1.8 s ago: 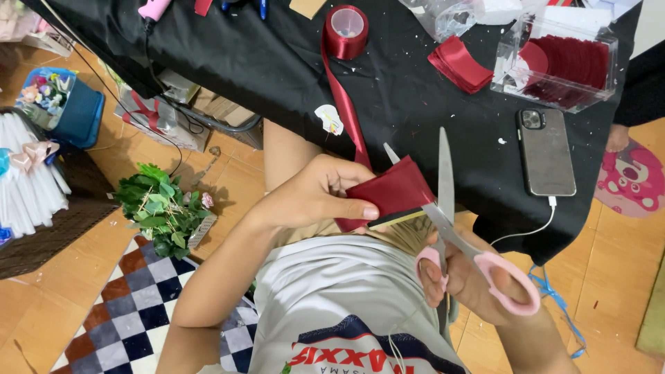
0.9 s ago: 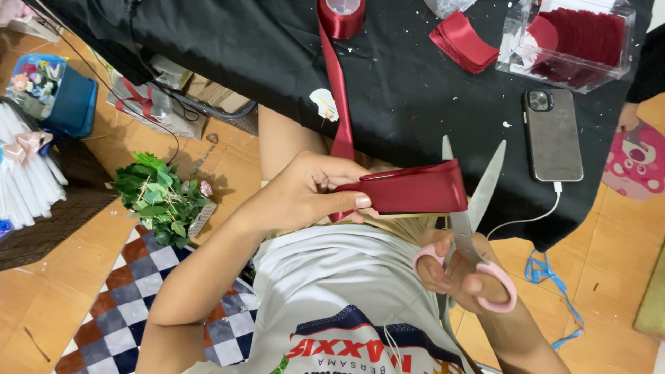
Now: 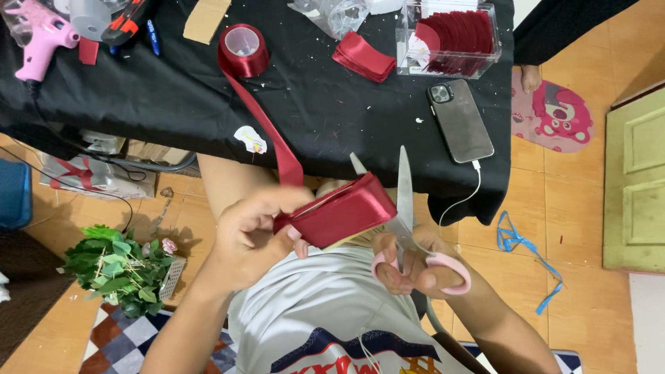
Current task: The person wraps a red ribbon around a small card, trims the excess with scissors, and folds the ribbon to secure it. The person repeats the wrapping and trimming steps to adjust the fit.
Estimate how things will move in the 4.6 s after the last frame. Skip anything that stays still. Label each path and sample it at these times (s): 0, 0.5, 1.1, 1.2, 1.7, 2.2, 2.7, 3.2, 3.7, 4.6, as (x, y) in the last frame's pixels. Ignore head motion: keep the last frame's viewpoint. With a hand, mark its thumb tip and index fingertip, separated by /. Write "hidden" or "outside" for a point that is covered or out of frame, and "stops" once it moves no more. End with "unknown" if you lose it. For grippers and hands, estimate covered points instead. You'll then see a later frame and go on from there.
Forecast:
pink-handled scissors: (403, 231) (411, 231) (406, 235) (402, 237) (396, 242) (394, 237) (382, 240) (377, 241) (374, 239) (371, 239)
gold plastic card: (343, 220) (349, 222) (348, 223) (346, 221) (338, 231) (340, 221) (317, 222) hidden hidden hidden
long red ribbon on a roll: (281, 151) (282, 148) (278, 151) (277, 151) (278, 156) (274, 152) (266, 153) (261, 151) stops
left hand: (299, 231)/(308, 201) (290, 238)/(310, 228) (322, 244)/(327, 221) (322, 237)/(327, 219) (307, 248)/(318, 226) (312, 234)/(321, 215) (303, 232)/(311, 211) (298, 225)/(308, 209) (301, 222)/(313, 204) (302, 229)/(314, 214)
right hand: (425, 284)/(389, 258) (432, 285)/(398, 250) (434, 289)/(392, 264) (432, 290)/(388, 264) (436, 294)/(381, 267) (442, 280)/(385, 262) (426, 289)/(373, 266) (414, 290)/(366, 262) (402, 290)/(359, 258) (398, 290)/(355, 264)

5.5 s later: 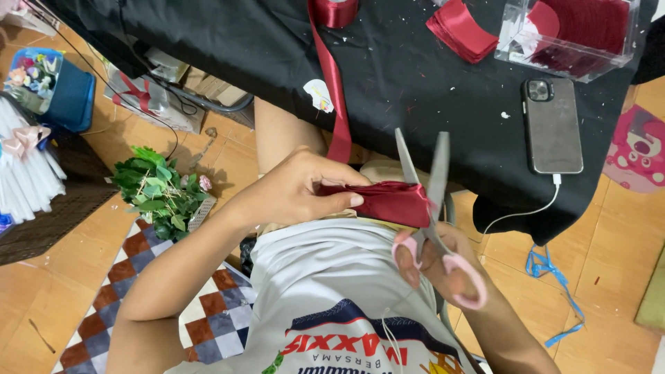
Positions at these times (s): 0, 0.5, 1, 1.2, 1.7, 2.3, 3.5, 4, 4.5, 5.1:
pink-handled scissors: (428, 225) (432, 231) (440, 237) (471, 171) (467, 115) (469, 112) (469, 112) (469, 112) (469, 112) (471, 125)
gold plastic card: hidden hidden hidden hidden (402, 128) (473, 167) (413, 187) (410, 182) (380, 172) (309, 154)
long red ribbon on a roll: (338, 104) (328, 93) (328, 90) (327, 84) (331, 79) (353, 112) (333, 98) stops
bundle of red ribbon pieces: hidden hidden hidden hidden hidden (462, 152) (416, 181) (405, 179) (378, 169) (309, 154)
left hand: (362, 198)/(373, 195) (367, 204)/(380, 201) (357, 190)/(373, 191) (350, 168)/(363, 157) (377, 143)/(385, 119) (390, 178)/(389, 191) (381, 168)/(396, 166) (411, 194)/(431, 156) (385, 185)/(382, 165) (316, 170)/(314, 148)
right hand: (459, 282)/(396, 244) (443, 297)/(402, 255) (439, 296)/(411, 266) (485, 202)/(486, 177) (445, 143)/(467, 113) (456, 165)/(460, 171) (445, 188)/(448, 193) (430, 199)/(437, 201) (391, 220)/(429, 197) (484, 171)/(478, 140)

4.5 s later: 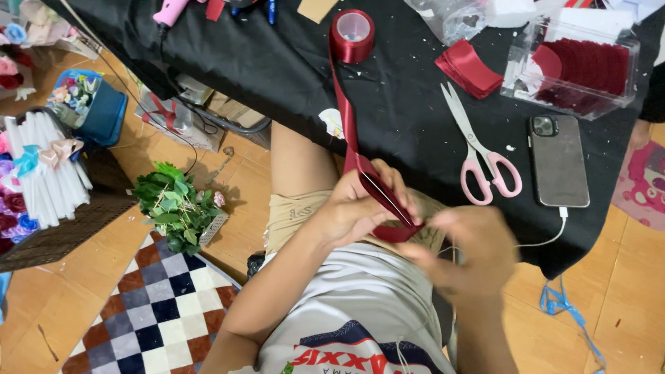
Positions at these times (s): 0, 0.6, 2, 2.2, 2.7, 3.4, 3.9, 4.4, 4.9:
pink-handled scissors: (474, 143) (475, 157) (413, 251) (413, 249) (414, 254) (406, 245) (397, 243) (392, 235) (387, 225)
gold plastic card: (387, 197) (321, 178) hidden hidden hidden hidden hidden hidden hidden
bundle of red ribbon pieces: (384, 194) (321, 178) (382, 211) (380, 206) (381, 212) stops
left hand: (391, 209)/(388, 190) (327, 193)/(326, 172) (361, 192)/(378, 194) (357, 187)/(370, 190) (358, 189)/(377, 193) (359, 188)/(380, 191) (358, 192)/(377, 200) (363, 199)/(366, 212) (364, 192)/(364, 203)
right hand: (396, 244)/(433, 223) (489, 201)/(484, 171) (438, 304)/(410, 257) (432, 300)/(408, 261) (425, 301)/(405, 262) (427, 292)/(400, 254) (420, 290)/(395, 254) (428, 282)/(394, 244) (418, 275)/(391, 249)

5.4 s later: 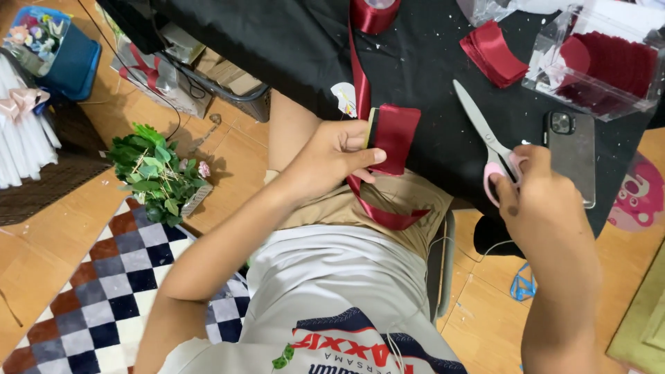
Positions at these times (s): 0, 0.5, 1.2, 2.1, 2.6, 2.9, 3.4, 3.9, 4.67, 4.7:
gold plastic card: (376, 133) (401, 138) (383, 134) (373, 134) (384, 151) (386, 153) (366, 130) (359, 138) stops
bundle of red ribbon pieces: (396, 138) (430, 140) (493, 43) hidden hidden hidden hidden hidden hidden hidden
bundle of red ribbon pieces: hidden hidden (402, 127) (396, 127) (412, 138) (415, 155) (488, 96) (501, 55) hidden hidden
stack of cut red ribbon strips: (494, 54) (494, 54) (481, 49) (485, 42) (485, 42) (485, 42) (485, 42) (485, 42) (475, 44) (475, 45)
left hand: (384, 154)/(381, 158) (400, 161)/(407, 156) (376, 141)/(389, 127) (363, 139)/(381, 131) (376, 157)/(396, 139) (379, 158)/(397, 139) (361, 128)/(370, 122) (354, 134)/(364, 128) stops
right hand: (500, 179)/(521, 161) (425, 152)/(437, 154) (472, 74)/(515, 64) (429, 93)/(428, 59) (410, 148)/(403, 134) (401, 150)/(398, 141) (508, 80)/(502, 72) (495, 35)/(524, 23) (489, 70)/(476, 21) (487, 69)/(474, 22)

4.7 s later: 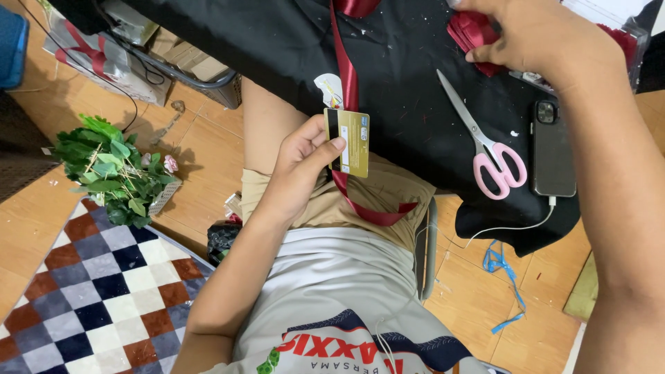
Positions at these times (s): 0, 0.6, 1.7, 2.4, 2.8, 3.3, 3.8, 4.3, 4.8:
gold plastic card: (348, 141) (349, 143) (343, 141) (342, 143) (339, 143) (337, 143) (267, 163) (295, 189) (366, 278)
long red ribbon on a roll: (349, 88) (349, 88) (349, 88) (349, 88) (349, 88) (349, 88) (339, 150) (354, 184) (358, 194)
stack of cut red ribbon strips: (475, 39) (476, 44) (483, 33) (476, 36) (478, 36) (495, 62) stops
left hand: (342, 139)/(352, 131) (343, 141)/(352, 135) (338, 140)/(346, 125) (336, 142)/(343, 129) (333, 141)/(342, 127) (331, 142)/(338, 121) (284, 158)/(282, 145) (302, 203)/(327, 193) (367, 293)/(370, 289)
right hand: (473, 58)/(460, 6) (479, 58)/(461, 17) (473, 56)/outside (465, 55)/(458, 17) (482, 56)/(458, 13) (499, 48)/outside (401, 229)/(398, 203) (411, 267)/(386, 257) (423, 290)/(377, 306)

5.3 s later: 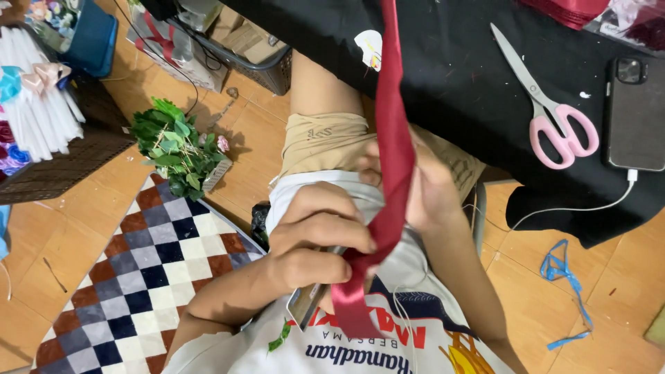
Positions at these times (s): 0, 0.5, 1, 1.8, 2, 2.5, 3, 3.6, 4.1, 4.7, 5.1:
gold plastic card: (310, 296) (363, 316) (305, 166) (331, 121) (311, 137) (288, 108) (397, 154) (412, 158) (423, 171) (419, 174) (413, 171)
long red ribbon on a roll: (395, 156) (391, 189) (436, 152) (405, 167) (413, 176) (379, 141) (373, 80) (373, 87) stops
left hand: (354, 304)/(354, 274) (400, 292)/(384, 301) (345, 192)/(327, 184) (313, 134)/(332, 111) (327, 139)/(318, 137) (294, 134)/(313, 107) (388, 133)/(419, 133) (419, 150)/(445, 132) (419, 194)/(447, 161) (425, 183)/(445, 167) (417, 171)/(449, 152)
right hand: (409, 144)/(382, 134) (378, 154)/(380, 155) (418, 151)/(430, 141) (458, 247)/(460, 230) (530, 250)/(570, 221) (425, 235)/(458, 220) (404, 179)/(420, 173) (413, 158)/(462, 164) (414, 160)/(489, 160) (440, 153)/(444, 131) (497, 136)/(508, 89)

